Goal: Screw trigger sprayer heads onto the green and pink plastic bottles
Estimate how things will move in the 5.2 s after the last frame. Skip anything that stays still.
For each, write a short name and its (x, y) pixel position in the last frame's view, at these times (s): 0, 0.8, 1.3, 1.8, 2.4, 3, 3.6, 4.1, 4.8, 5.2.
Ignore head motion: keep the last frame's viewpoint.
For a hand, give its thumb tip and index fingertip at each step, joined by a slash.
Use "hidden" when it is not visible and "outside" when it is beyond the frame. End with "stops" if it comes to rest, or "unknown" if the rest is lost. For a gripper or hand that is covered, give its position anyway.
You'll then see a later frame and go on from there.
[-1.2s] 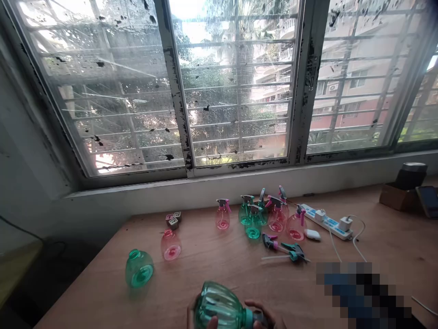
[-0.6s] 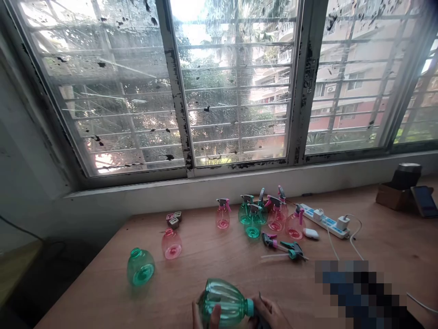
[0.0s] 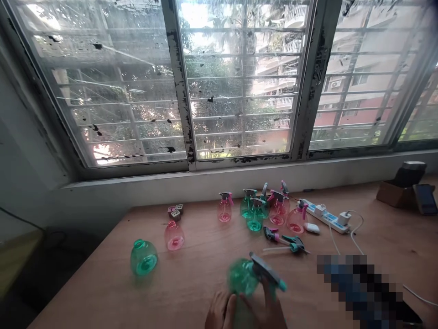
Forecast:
green spray bottle with trigger head: (244, 277) (236, 220) (242, 224) stops
green plastic bottle: (144, 259) (144, 259) (144, 259) (173, 287) (207, 275) (221, 283) (228, 277) stops
teal and grey trigger sprayer head: (294, 244) (294, 244) (294, 244) (298, 274) (268, 303) (268, 304) (262, 299) (260, 299) stops
right hand: (244, 289)/(249, 268) (230, 223)/(237, 210) (274, 256)/(283, 240) (292, 287)/(293, 269) (262, 309)/(257, 297) (260, 307)/(254, 287) (253, 293)/(250, 291) (246, 300)/(250, 299) (246, 299)/(249, 298) (247, 294)/(248, 296)

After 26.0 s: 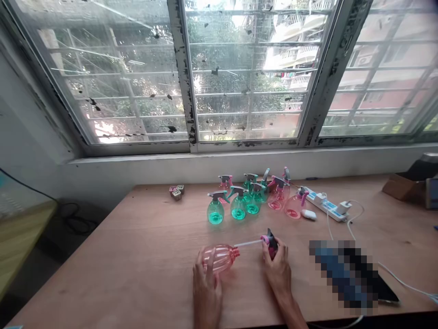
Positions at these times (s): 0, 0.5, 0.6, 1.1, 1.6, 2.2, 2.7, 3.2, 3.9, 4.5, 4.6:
pink plastic bottle: (218, 259) (217, 256) (217, 256) (223, 258) (223, 260) (224, 265) (226, 261) stops
pink and grey trigger sprayer head: (271, 241) (274, 240) (276, 241) (257, 255) (257, 264) (257, 275) (257, 273) (257, 272) (259, 275) stops
left hand: (213, 272)/(215, 250) (212, 269)/(208, 249) (211, 269)/(207, 249) (220, 269)/(217, 250) (223, 270)/(208, 251) (227, 278)/(209, 250) stops
right hand: (266, 243)/(273, 238) (268, 242)/(278, 238) (269, 242)/(279, 237) (248, 258)/(253, 252) (246, 267)/(247, 257) (244, 276)/(247, 275) (245, 274)/(247, 274) (246, 274)/(246, 269) (248, 271)/(247, 271) (250, 272)/(250, 270) (247, 276)/(248, 272)

